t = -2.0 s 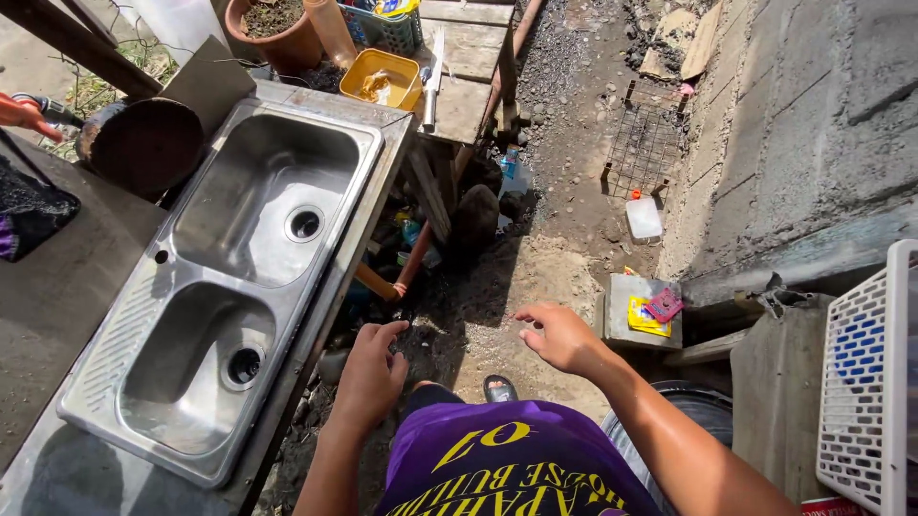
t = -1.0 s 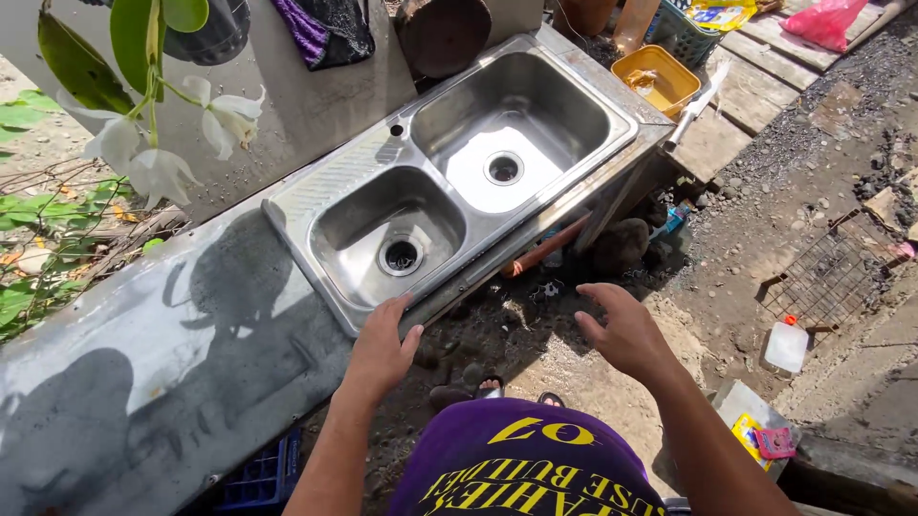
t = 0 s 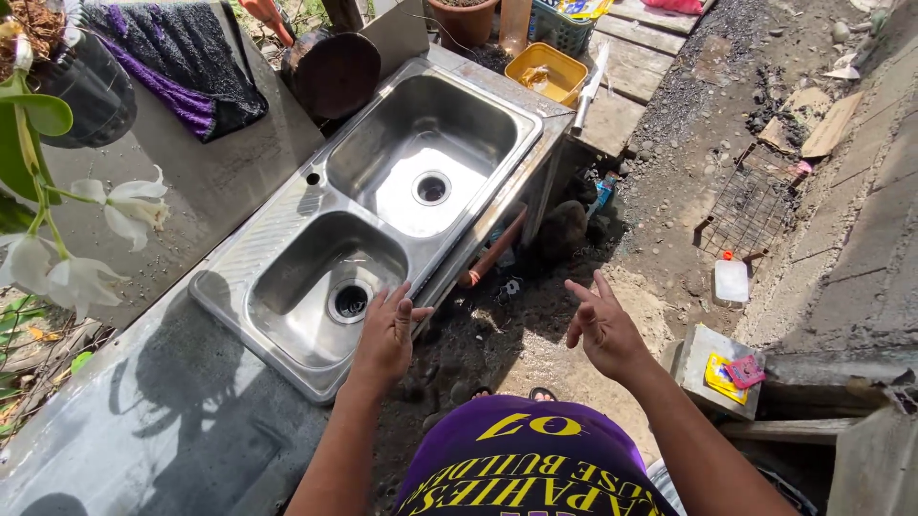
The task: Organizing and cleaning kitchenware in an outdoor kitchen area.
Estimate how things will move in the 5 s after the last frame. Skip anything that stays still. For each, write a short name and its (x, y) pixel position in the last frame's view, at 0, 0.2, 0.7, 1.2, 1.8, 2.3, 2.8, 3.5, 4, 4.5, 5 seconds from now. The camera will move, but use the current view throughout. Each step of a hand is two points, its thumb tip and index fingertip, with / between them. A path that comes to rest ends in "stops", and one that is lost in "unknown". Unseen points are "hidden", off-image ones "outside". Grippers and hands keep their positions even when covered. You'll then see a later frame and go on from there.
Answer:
left hand: (409, 302)/(431, 311) (405, 308)/(426, 316) (451, 376)/(435, 333) (510, 359)/(513, 325) outside outside outside outside outside outside outside
right hand: (582, 309)/(573, 343) (573, 299)/(575, 337) (538, 347)/(551, 360) (593, 454)/(599, 446) outside outside outside outside outside outside outside

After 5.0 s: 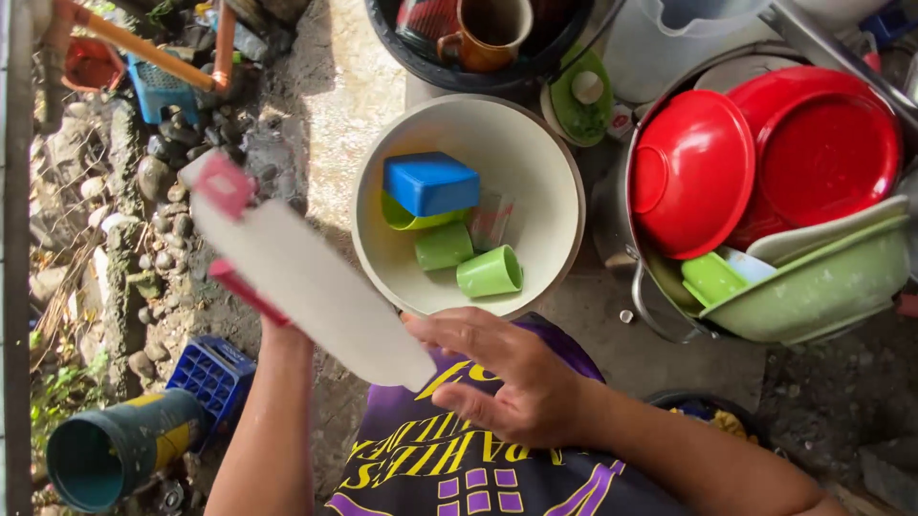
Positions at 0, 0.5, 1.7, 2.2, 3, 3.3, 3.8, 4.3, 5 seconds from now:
round translucent lid with red handles: (304, 272) (277, 314) (359, 230) (381, 233) (370, 258) (374, 263) (375, 251) (372, 250) (369, 264)
round cream plastic tub: (469, 205) (470, 230) (468, 225) (477, 215) (467, 215) stops
blue plastic box: (430, 183) (430, 183) (438, 186) (533, 164) (469, 183) (469, 183) (469, 183) (469, 183) (463, 172)
clear drinking glass: outside outside outside outside outside (545, 82) (487, 223) stops
brown ceramic mug: (491, 29) (491, 29) (491, 29) (491, 29) (491, 29) (491, 29) (491, 29) (513, 98) (480, 150)
left hand: (269, 252)/(300, 235) (175, 390)/(214, 348) (365, 254)/(358, 243) (392, 237)/(377, 241) (369, 226)/(365, 241) (369, 228)/(361, 245) (372, 226)/(364, 243) stops
right hand: (444, 387)/(430, 307) (552, 263)/(572, 219) (457, 224)/(456, 173) (512, 189)/(562, 170) outside (530, 128)/(594, 0) (498, 148)/(537, 110) (511, 138)/(547, 64) (455, 189)/(451, 157)

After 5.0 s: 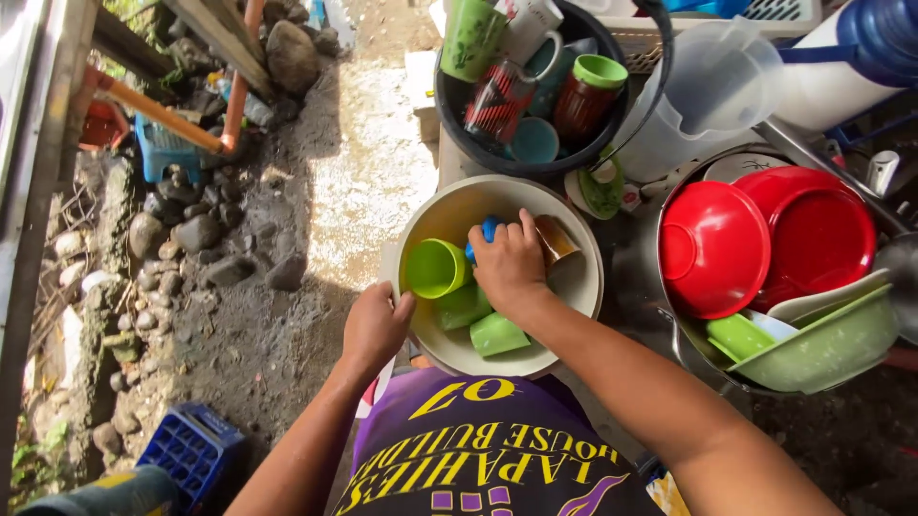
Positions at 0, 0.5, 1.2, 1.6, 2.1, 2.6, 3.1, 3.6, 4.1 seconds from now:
round translucent lid with red handles: (384, 322) (385, 332) (384, 335) (383, 348) (366, 378) (369, 381) (377, 381) (366, 326) (207, 440)
round cream plastic tub: (499, 278) (511, 274) (502, 271) (499, 277) (471, 283) (473, 282) (490, 286) (483, 295) (483, 295)
blue plastic box: (485, 236) (850, 172) (831, 255) stops
black bucket of mugs: (531, 89) (531, 89) (526, 78) (526, 87) (521, 119) stops
small green bowl with eggshell: (600, 186) (600, 186) hidden hidden (608, 183) (614, 200) (612, 268) (440, 294) (48, 366)
left hand: (410, 295)/(397, 308) (413, 294)/(403, 304) (410, 292)/(403, 305) (410, 298)/(404, 305) (372, 308)/(375, 315) (375, 307)/(380, 311) (396, 298)/(397, 304) (389, 308)/(375, 337) (247, 443)/(215, 407)
right hand: (481, 254)/(478, 226) (783, 225)/(844, 179) (571, 147)/(588, 131) (573, 164)/(601, 152) (608, 209)/(591, 214) (610, 236)/(610, 230) (633, 307)/(635, 295) (510, 305)/(509, 289) (206, 295)/(203, 279)

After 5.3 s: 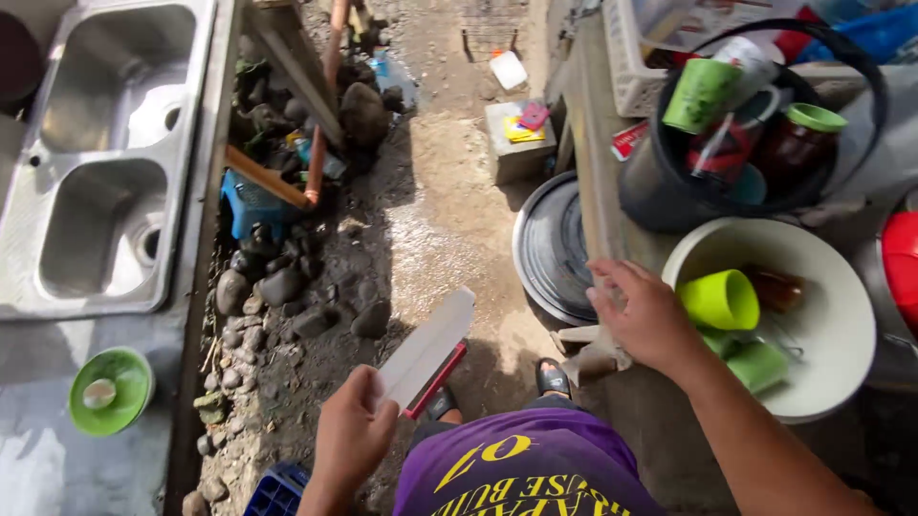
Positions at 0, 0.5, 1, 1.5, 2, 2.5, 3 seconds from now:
round translucent lid with red handles: (426, 353) (596, 260) (760, 304) (757, 302) (763, 297) (752, 294) (750, 292)
black bucket of mugs: (732, 146) (732, 146) (732, 146) (732, 146) (732, 146) (732, 146) (685, 113)
left hand: (388, 403)/(377, 395) (497, 272)/(512, 255) (642, 272)/(627, 256) (658, 239)/(643, 248) (654, 216)/(629, 215) (840, 86)/(807, 69) outside
right hand: (591, 292)/(592, 264) (879, 298)/(851, 279) (869, 330)/(887, 322) (854, 325)/(879, 314) (847, 311)/(893, 298) (823, 289)/(871, 272) (818, 289)/(870, 272)

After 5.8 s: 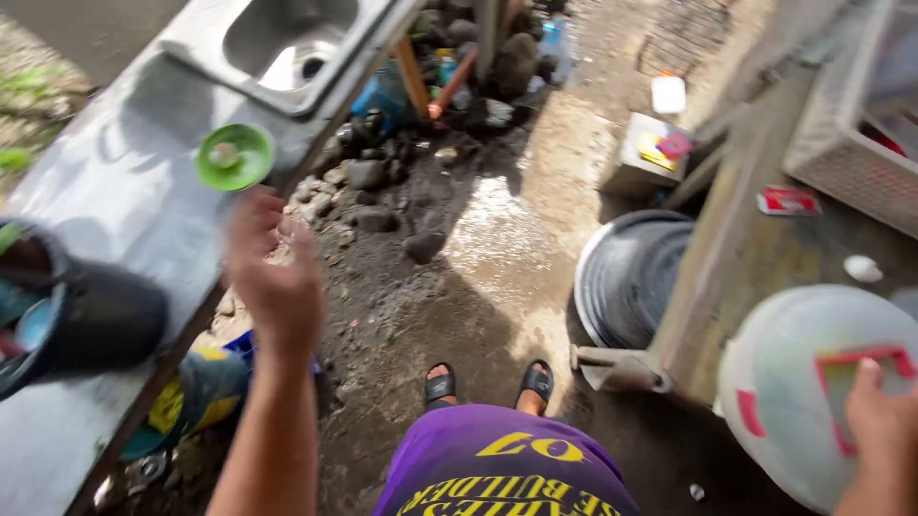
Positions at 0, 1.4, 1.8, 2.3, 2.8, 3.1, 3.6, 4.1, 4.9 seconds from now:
round translucent lid with red handles: (829, 394) (784, 389) outside stops
round cream plastic tub: hidden (655, 389) (674, 441) stops
left hand: (295, 240)/(269, 217) (650, 290)/(637, 265) (589, 176)/(587, 153) (675, 88)/(683, 75) outside outside outside outside outside
right hand: (867, 389)/(910, 401) (847, 409)/(909, 430) (875, 261)/(903, 253) (904, 167)/outside outside outside outside unknown

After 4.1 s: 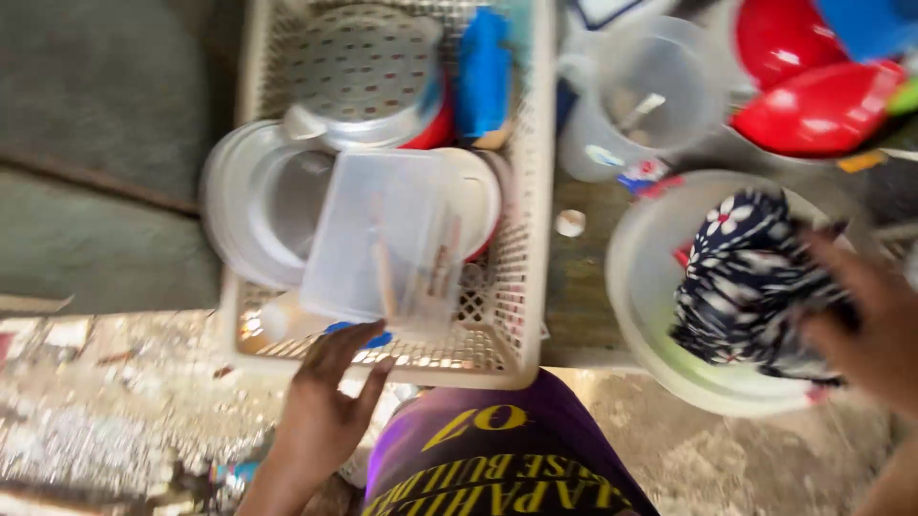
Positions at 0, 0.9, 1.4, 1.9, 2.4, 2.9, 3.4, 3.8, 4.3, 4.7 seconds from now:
navy floral cloth: (641, 367) (746, 279) stops
clear rectangular plastic container: (384, 241) (433, 269) (857, 177) (811, 287) (692, 347) stops
stack of white plates with red pattern: (270, 204) (270, 204) (270, 204) (270, 204) (270, 204) (248, 296) (279, 256) (235, 223) (364, 212) (635, 138)
red bowl with white interior: (462, 201) (462, 201) (462, 201) (462, 201) (474, 237) (459, 269) (435, 269) (445, 259) (436, 261) (423, 264)
yellow-rimmed rectangular lid: hidden hidden (423, 267) (423, 267) (381, 284) (375, 307) (371, 299) stops
left hand: (387, 360)/(375, 320) (445, 354)/(397, 312) (417, 356)/(395, 323) (418, 321)/(387, 291) (415, 329)/(373, 283) (400, 305)/(339, 272) (344, 257)/(271, 243) (316, 237)/(287, 235) (488, 325)/(480, 306) (493, 128)/(520, 88)

